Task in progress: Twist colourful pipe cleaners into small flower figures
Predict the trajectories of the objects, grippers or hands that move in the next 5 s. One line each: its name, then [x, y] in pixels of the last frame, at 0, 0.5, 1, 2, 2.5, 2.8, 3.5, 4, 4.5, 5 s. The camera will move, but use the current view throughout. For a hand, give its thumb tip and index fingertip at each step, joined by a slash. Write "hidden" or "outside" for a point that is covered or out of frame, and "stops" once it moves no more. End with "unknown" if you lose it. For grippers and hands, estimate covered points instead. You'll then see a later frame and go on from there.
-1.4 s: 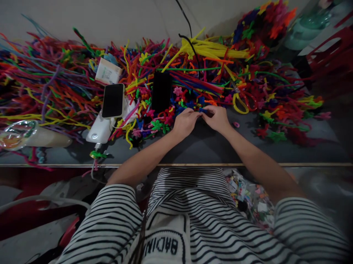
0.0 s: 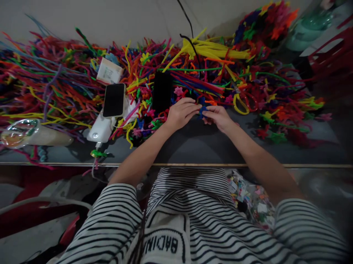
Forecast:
blue pipe cleaner flower: [202, 109] [203, 109] [204, 111] [201, 118] [201, 117] [201, 118] [203, 106] [202, 109] stops
left hand: [197, 113]/[200, 108] [199, 114]/[200, 111] [199, 112]/[199, 112] [199, 114]/[202, 114] [199, 116]/[200, 114] stops

